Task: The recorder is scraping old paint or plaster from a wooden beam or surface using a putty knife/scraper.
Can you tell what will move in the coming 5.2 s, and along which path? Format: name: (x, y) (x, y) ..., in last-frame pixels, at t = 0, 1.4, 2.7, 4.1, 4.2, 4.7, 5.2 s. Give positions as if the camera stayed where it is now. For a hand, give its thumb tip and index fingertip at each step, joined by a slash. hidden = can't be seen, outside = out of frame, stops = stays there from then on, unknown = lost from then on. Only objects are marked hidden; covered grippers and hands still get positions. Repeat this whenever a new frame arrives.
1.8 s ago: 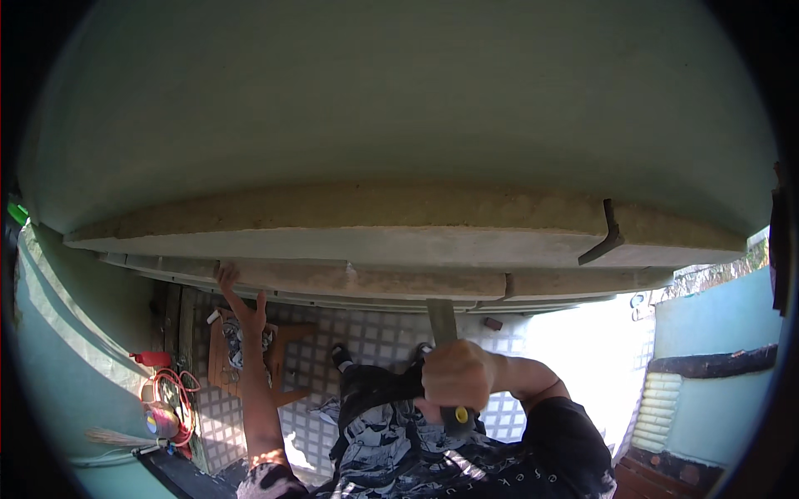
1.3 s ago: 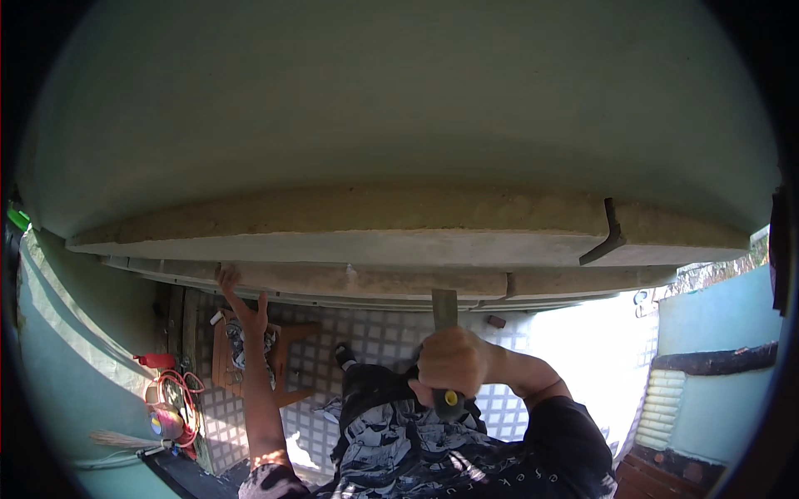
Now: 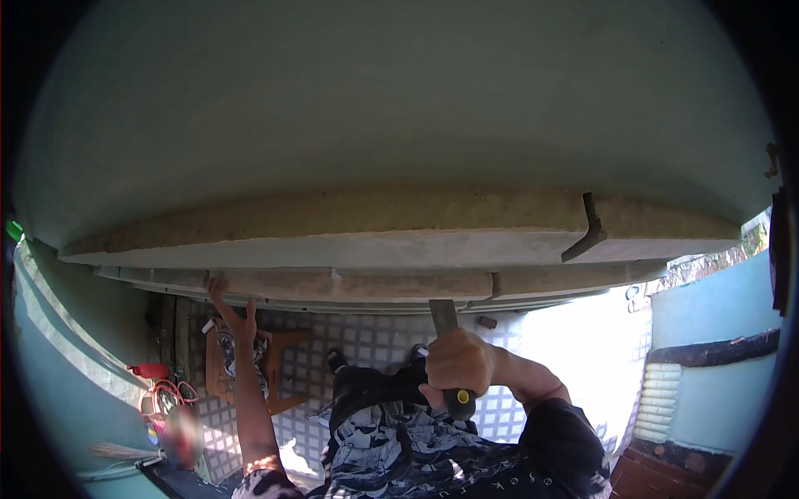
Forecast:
putty knife with black and yellow handle: (449, 346) (437, 339) (407, 322) (295, 338) (302, 315) (310, 307) (301, 304)
left hand: (253, 299)/(225, 280) (254, 298)/(225, 279) (289, 308)/(281, 298) (246, 305)/(246, 301) (246, 301)/(246, 296) (255, 292)/(251, 278) (256, 294)/(250, 279)
right hand: (421, 372)/(444, 371) (404, 381)/(428, 380) (375, 351)/(397, 354) (272, 356)/(284, 366) (277, 334)/(288, 345) (283, 324)/(289, 329) (274, 321)/(273, 317)

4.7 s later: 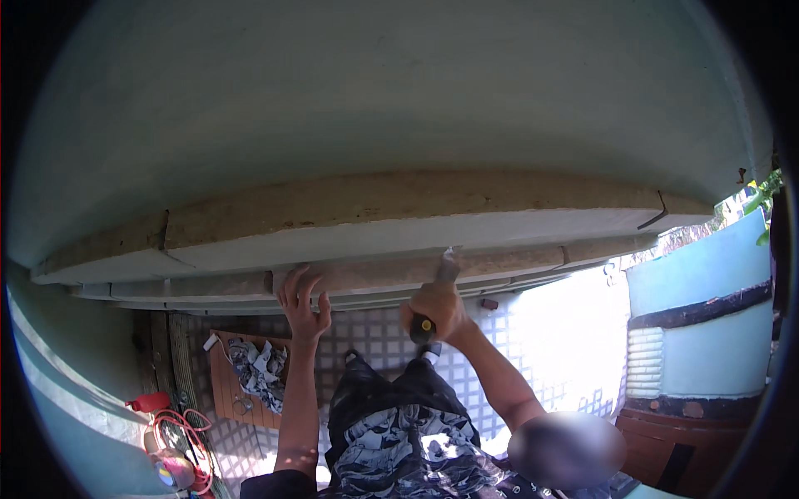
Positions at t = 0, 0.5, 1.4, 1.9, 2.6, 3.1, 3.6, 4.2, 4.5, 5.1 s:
putty knife with black and yellow handle: (438, 292) (432, 290) (411, 307) (403, 299) (399, 289) (414, 290) (508, 274) (492, 268) (506, 267) (502, 261)
right hand: (401, 318)/(417, 320) (394, 316)/(401, 311) (373, 315)/(385, 313) (364, 308)/(373, 310) (369, 300)/(376, 294) (391, 286)/(398, 291) (553, 251)/(542, 278) (524, 237)/(518, 260) (542, 239)/(537, 263) (541, 234)/(530, 260)

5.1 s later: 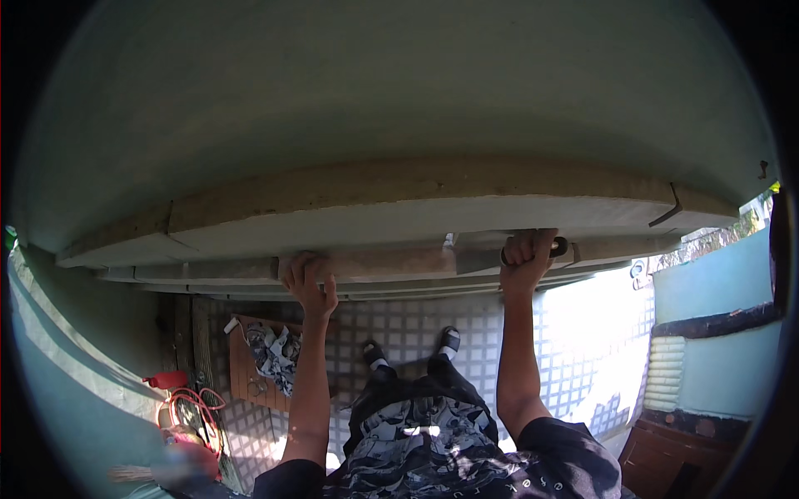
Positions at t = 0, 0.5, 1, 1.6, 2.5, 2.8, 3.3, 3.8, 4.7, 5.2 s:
putty knife with black and yellow handle: (504, 254) (489, 262) (505, 262) (491, 263) (496, 277) (459, 272) (445, 281) (437, 290) (346, 313) (347, 313)
left hand: (331, 273)/(321, 260) (332, 274)/(318, 260) (330, 274)/(316, 260) (330, 275)/(315, 261) (335, 275)/(326, 261) (337, 275)/(328, 260) (338, 277)/(331, 259) (339, 279)/(332, 259) (305, 270)/(301, 262) (300, 267)/(297, 240)
right hand: (547, 228)/(534, 255) (528, 234)/(516, 263) (542, 238)/(534, 265) (531, 235)/(521, 262) (545, 253)/(533, 277) (509, 255)/(486, 279) (495, 275)/(470, 299) (480, 294)/(459, 312) (317, 339)/(339, 343) (316, 335)/(339, 337)

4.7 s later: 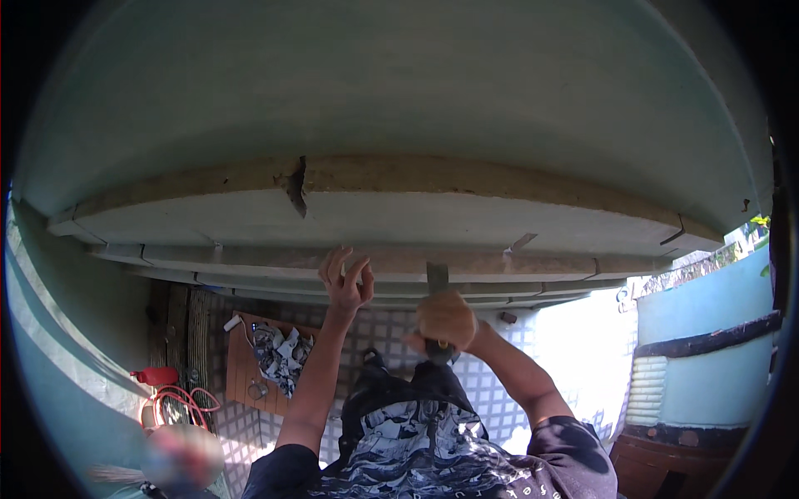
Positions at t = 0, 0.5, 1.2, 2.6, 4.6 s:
putty knife with black and yellow handle: (438, 304) (428, 307) (410, 305) (439, 291) (473, 285)
left hand: (363, 267)/(364, 258) (356, 263)/(359, 236) (357, 263)/(361, 234) (354, 264)/(357, 236) (348, 268)/(341, 241)
right hand: (404, 332)/(429, 334) (392, 329)/(418, 331) (386, 335)/(394, 325) (405, 321)/(430, 324) (445, 321)/(466, 321)

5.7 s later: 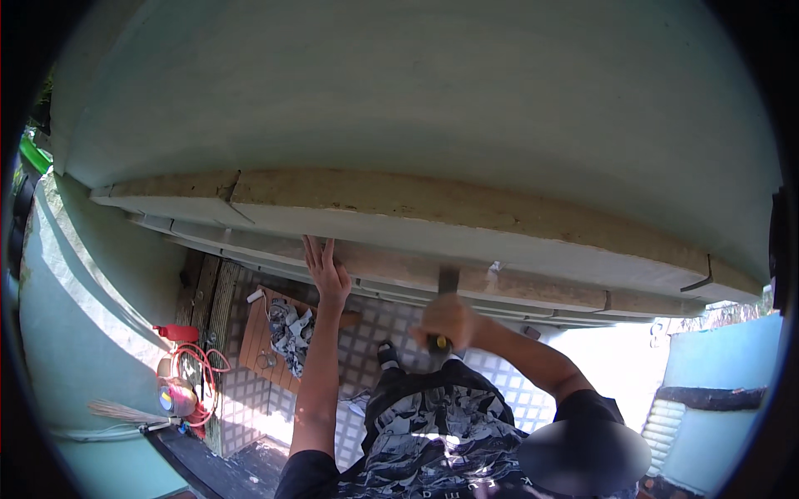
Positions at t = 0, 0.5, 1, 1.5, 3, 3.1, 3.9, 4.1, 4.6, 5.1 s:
putty knife with black and yellow handle: (444, 307) (424, 332) (407, 331) (391, 306) (404, 322) (412, 297) (528, 373) (542, 372) (562, 352) (550, 343)
left hand: (334, 260)/(327, 235) (368, 306)/(362, 285) (370, 305)/(372, 276) (371, 302)/(369, 271) (368, 305)/(369, 273) (369, 305)/(370, 273) (454, 291)/(406, 259) (498, 310)/(460, 272) (465, 313)/(460, 276) (357, 284)/(337, 257)
right hand: (410, 339)/(433, 343) (399, 362)/(419, 356) (380, 353)/(397, 349) (374, 357)/(368, 339) (378, 345)/(386, 338) (380, 325)/(392, 327) (524, 371)/(522, 384) (541, 367)/(539, 383) (561, 349)/(562, 366) (544, 341)/(549, 355)

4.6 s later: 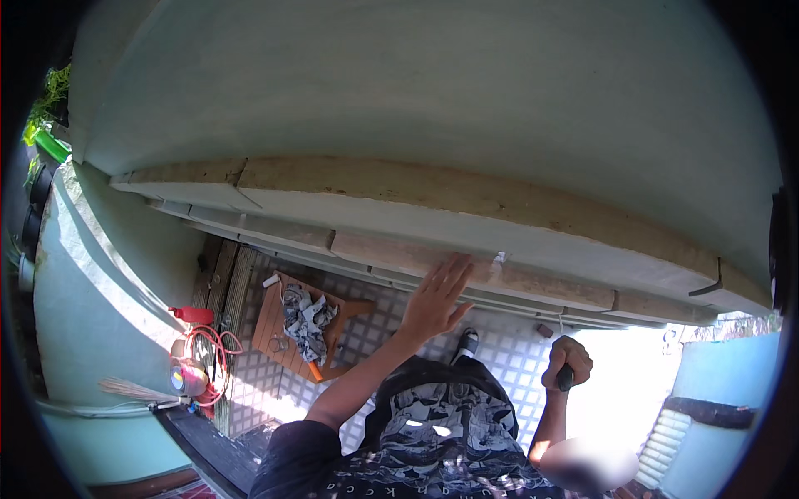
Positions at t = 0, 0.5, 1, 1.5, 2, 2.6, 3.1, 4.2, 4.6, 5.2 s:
putty knife with black and yellow handle: (563, 351) (551, 340) (510, 352) (471, 360) (484, 318) (491, 297) (480, 311) (476, 294) (510, 309) (521, 311)
left hand: (469, 305)/(466, 266) (365, 271)/(346, 243) (419, 279)/(413, 248) (371, 269)/(356, 237) (332, 243)/(313, 217) (320, 230)/(300, 203) (318, 234)/(301, 206) (340, 266)/(318, 239) (436, 305)/(448, 275) (380, 271)/(368, 242)
right hand: (563, 348)/(562, 365) (545, 337)/(550, 353) (497, 350)/(504, 362) (451, 359)/(463, 367) (469, 303)/(474, 311) (530, 301)/(519, 310) (484, 330)/(503, 332) (475, 322)/(475, 296) (500, 327)/(520, 307) (517, 333)/(532, 311)

